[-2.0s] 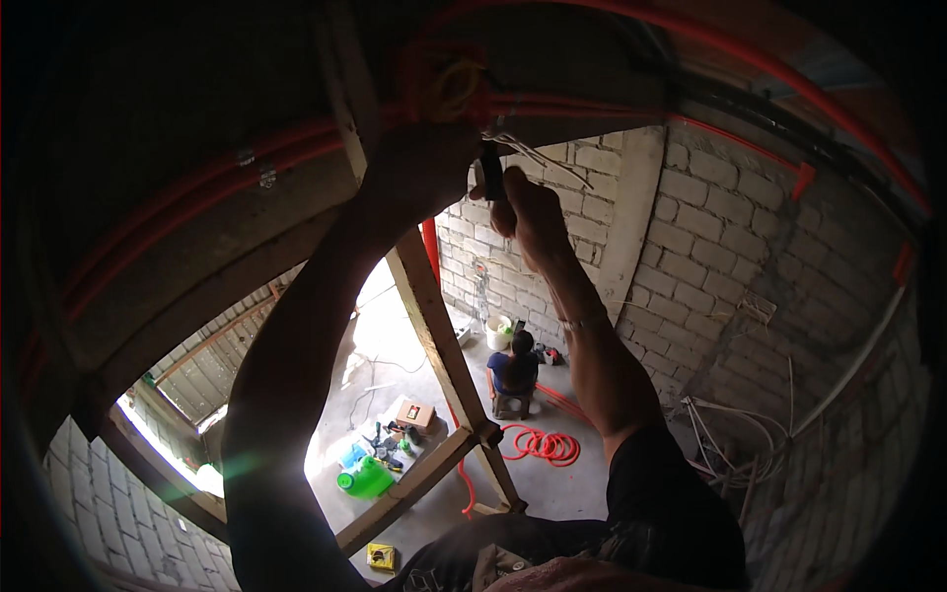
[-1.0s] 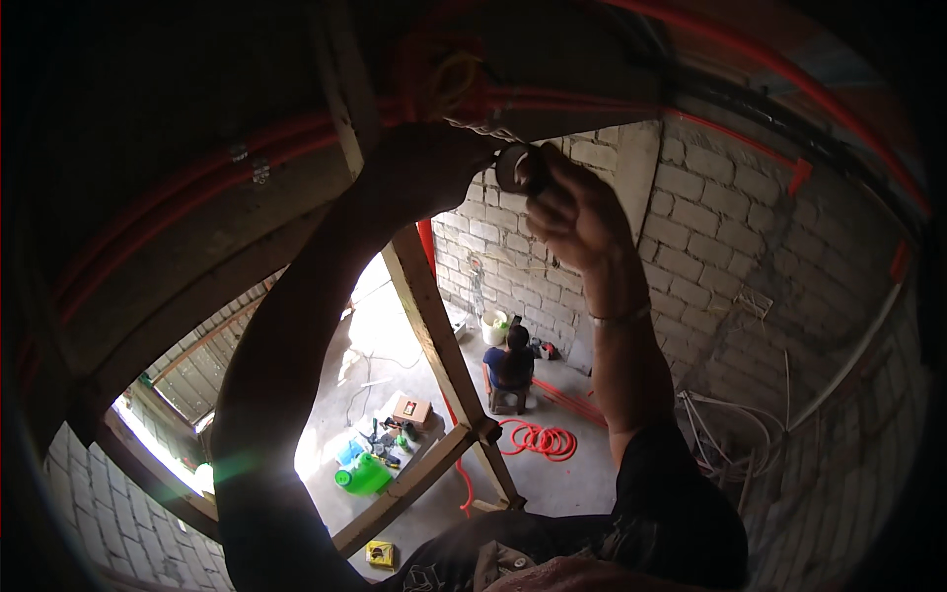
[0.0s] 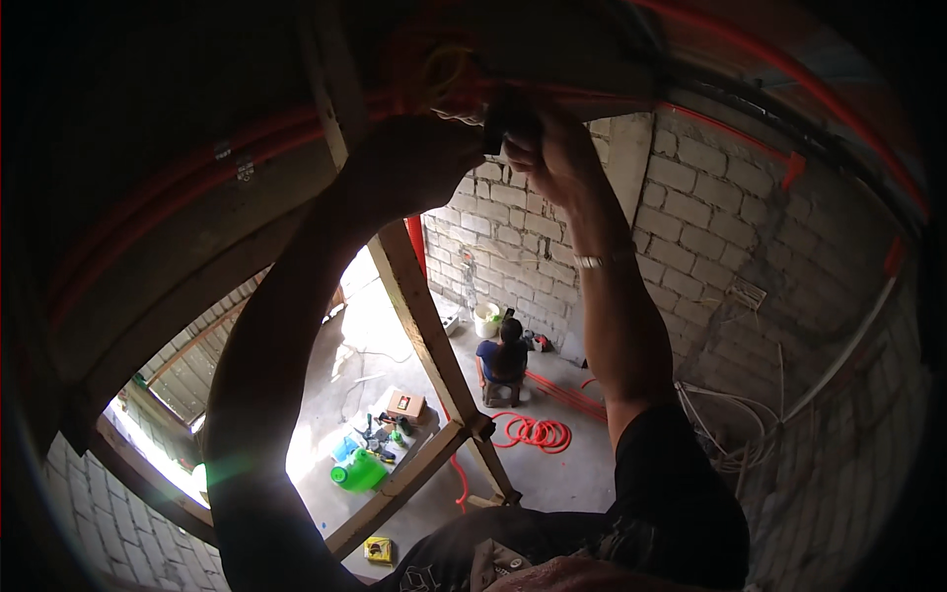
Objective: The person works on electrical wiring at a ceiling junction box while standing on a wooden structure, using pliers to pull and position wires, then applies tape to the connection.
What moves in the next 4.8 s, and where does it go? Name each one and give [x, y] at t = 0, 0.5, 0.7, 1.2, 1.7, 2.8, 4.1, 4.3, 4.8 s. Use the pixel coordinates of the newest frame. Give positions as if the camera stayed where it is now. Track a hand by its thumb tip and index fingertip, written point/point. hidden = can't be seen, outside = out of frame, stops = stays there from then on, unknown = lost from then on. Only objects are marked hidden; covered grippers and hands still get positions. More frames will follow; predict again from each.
roll of black electrical tape: [499, 126] [508, 155] [508, 111] [491, 186] [491, 150] [481, 175] [469, 180] [484, 158] [490, 121]
left hand: [459, 161]/[480, 148] [465, 149]/[486, 135] [467, 149]/[484, 139] [460, 143]/[478, 129] [450, 145]/[479, 119] [452, 137]/[458, 123] [469, 134]/[471, 130] [466, 150]/[478, 151] [457, 135]/[462, 128]
right hand: [535, 93]/[510, 116] [550, 130]/[518, 142] [540, 80]/[507, 102] [524, 177]/[502, 195] [521, 124]/[482, 162] [490, 154]/[485, 122] [471, 213]/[472, 212] [499, 158]/[492, 176] [503, 86]/[482, 121]

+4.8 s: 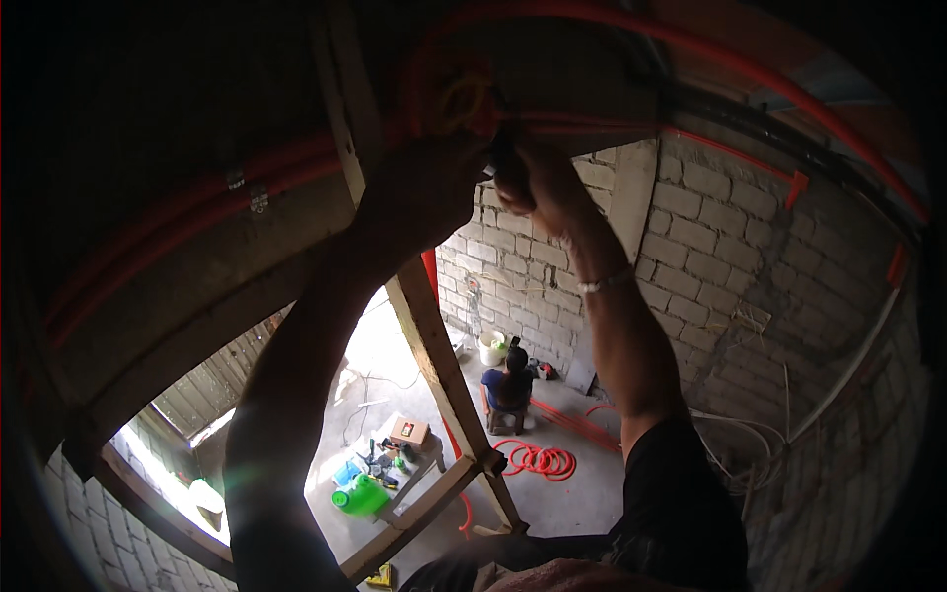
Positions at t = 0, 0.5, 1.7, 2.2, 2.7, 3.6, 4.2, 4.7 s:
roll of black electrical tape: [505, 157] [491, 173] [493, 198] [494, 152] [482, 184] [482, 166] [498, 147] [519, 197]
left hand: [472, 172]/[476, 165] [471, 166]/[460, 163] [473, 188]/[475, 175] [468, 171]/[471, 163] [460, 181]/[457, 170] [459, 171]/[458, 171] [480, 184]/[482, 180] [459, 183]/[473, 173]
right hand: [518, 120]/[496, 158] [479, 194]/[480, 218] [488, 220]/[488, 220] [513, 135]/[493, 165] [476, 221]/[472, 216] [472, 192]/[477, 196] [527, 116]/[525, 155] [542, 179]/[523, 207]

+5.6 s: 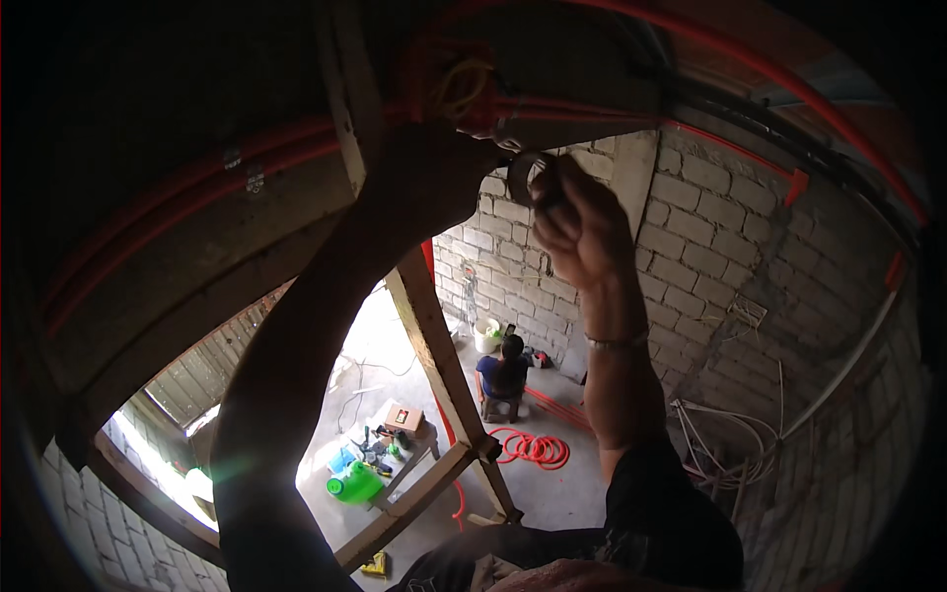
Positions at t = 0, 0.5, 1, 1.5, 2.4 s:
roll of black electrical tape: [533, 179] [508, 177] [511, 146] [491, 163] [484, 203]
left hand: [470, 167]/[490, 153] [469, 165]/[484, 154] [492, 186]/[490, 169] [502, 165]/[496, 148] [468, 167]/[469, 155]
right hand: [563, 160]/[537, 184] [523, 180]/[500, 208] [508, 125]/[511, 143] [495, 160]/[491, 156] [489, 169]/[474, 188]

